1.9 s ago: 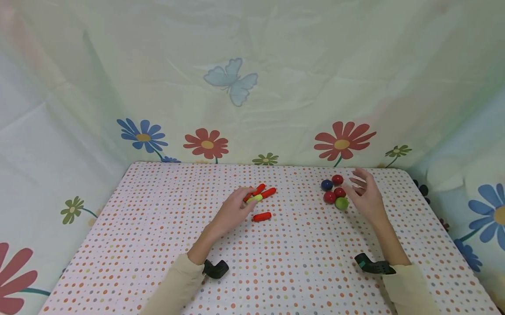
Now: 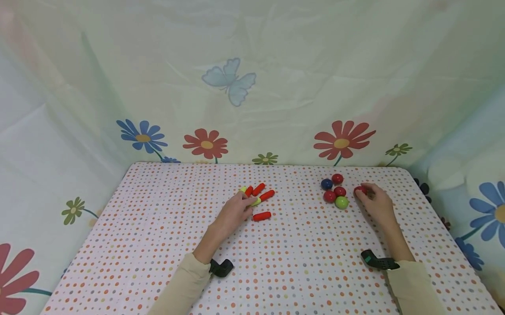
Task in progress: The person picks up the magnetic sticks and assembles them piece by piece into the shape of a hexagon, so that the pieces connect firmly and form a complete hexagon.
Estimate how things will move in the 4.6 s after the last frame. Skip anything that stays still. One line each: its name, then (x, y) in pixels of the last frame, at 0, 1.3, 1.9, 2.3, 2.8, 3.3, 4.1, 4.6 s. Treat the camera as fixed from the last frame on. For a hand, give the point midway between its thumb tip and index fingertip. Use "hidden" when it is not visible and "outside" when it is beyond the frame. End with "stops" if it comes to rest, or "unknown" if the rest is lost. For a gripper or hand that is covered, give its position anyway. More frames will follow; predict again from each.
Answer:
yellow-green magnetic stick: (256, 202) (243, 200) (228, 197) (225, 197) (222, 202) (234, 211) (239, 213) (240, 215)
red magnetic ball: (359, 191) (368, 182) (323, 187) (296, 194) (276, 203) (268, 212) (259, 214) (259, 214)
left hand: (266, 205) (258, 201) (242, 195) (237, 195) (234, 196) (245, 205) (251, 211) (251, 212)
right hand: (372, 187) (381, 177) (335, 182) (309, 190) (291, 197) (280, 206) (272, 209) (271, 209)

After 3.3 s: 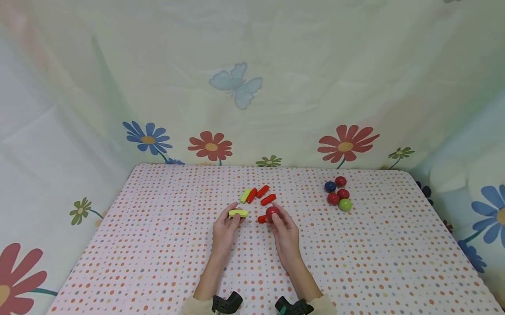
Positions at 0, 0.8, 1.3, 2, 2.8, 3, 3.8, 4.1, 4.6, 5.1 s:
yellow-green magnetic stick: (238, 213) (243, 215) (244, 216) (245, 216) (239, 215) (238, 214) (242, 225) (240, 227) (234, 225) (235, 225)
red magnetic ball: (272, 214) (264, 216) (263, 216) (261, 217) (255, 215) (255, 214) (254, 218) (249, 218) (240, 215) (242, 219)
left hand: (249, 207) (255, 213) (255, 213) (257, 213) (254, 213) (253, 213) (264, 217) (263, 216) (256, 214) (258, 216)
right hand: (284, 207) (276, 211) (275, 211) (272, 212) (272, 215) (272, 215) (271, 217) (268, 218) (279, 216) (277, 219)

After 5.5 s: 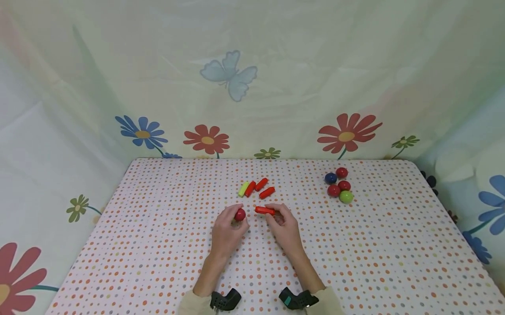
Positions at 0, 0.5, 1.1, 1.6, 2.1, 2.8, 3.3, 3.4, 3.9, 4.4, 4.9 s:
red magnetic stick: (265, 210) (262, 213) (260, 214) (254, 216) (252, 219) stops
left hand: (256, 212) (260, 213) (260, 213) (260, 215) (265, 218) (262, 217) stops
right hand: (276, 210) (275, 211) (275, 212) (273, 214) (270, 216) (273, 214) (282, 209) (284, 209) (294, 205) (316, 197) (335, 189)

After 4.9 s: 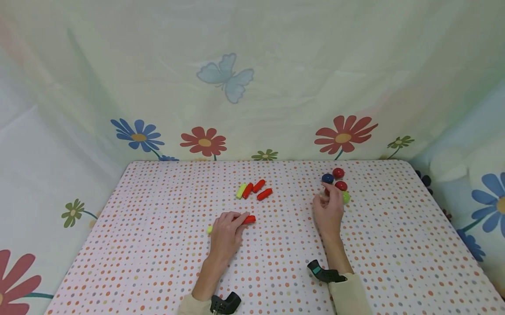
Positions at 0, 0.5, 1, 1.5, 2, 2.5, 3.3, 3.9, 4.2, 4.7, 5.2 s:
red magnetic ball: (329, 191) (328, 191) (329, 194) (326, 196) (316, 197) (266, 208) (260, 212) (257, 216) (254, 215) (250, 215) (248, 214)
right hand: (332, 190) (335, 190) (339, 191) (337, 193) (325, 194) (277, 205) (271, 209) (268, 213) (269, 212) stops

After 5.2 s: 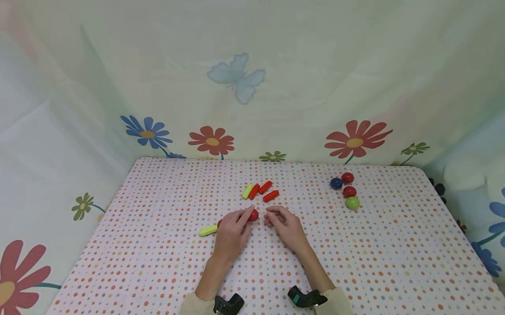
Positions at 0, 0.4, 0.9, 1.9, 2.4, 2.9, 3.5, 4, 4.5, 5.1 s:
red magnetic stick: (271, 196) (271, 196) (271, 196) (271, 196) (270, 197) (267, 198) (271, 207) (267, 214) (267, 215) (257, 217)
right hand: (278, 212) (278, 212) (279, 213) (283, 207) (282, 197) (279, 200) (276, 204) (274, 214) stops

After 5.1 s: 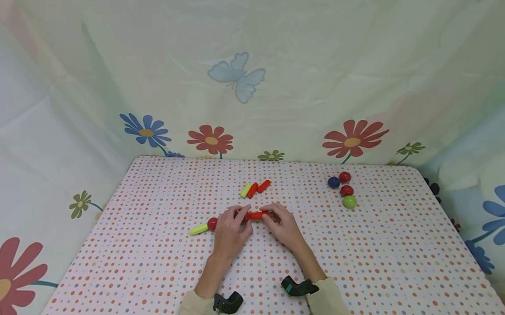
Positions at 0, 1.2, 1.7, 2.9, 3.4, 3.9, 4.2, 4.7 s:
yellow-green magnetic stick: (199, 229) (183, 232) stops
red magnetic ball: (212, 224) (198, 226) stops
red magnetic stick: (256, 215) (244, 218) stops
left hand: (261, 214) (251, 216) (260, 216) stops
right hand: (271, 214) (273, 214) (272, 214) (272, 213) (295, 198) (352, 188) (357, 189) (357, 190)

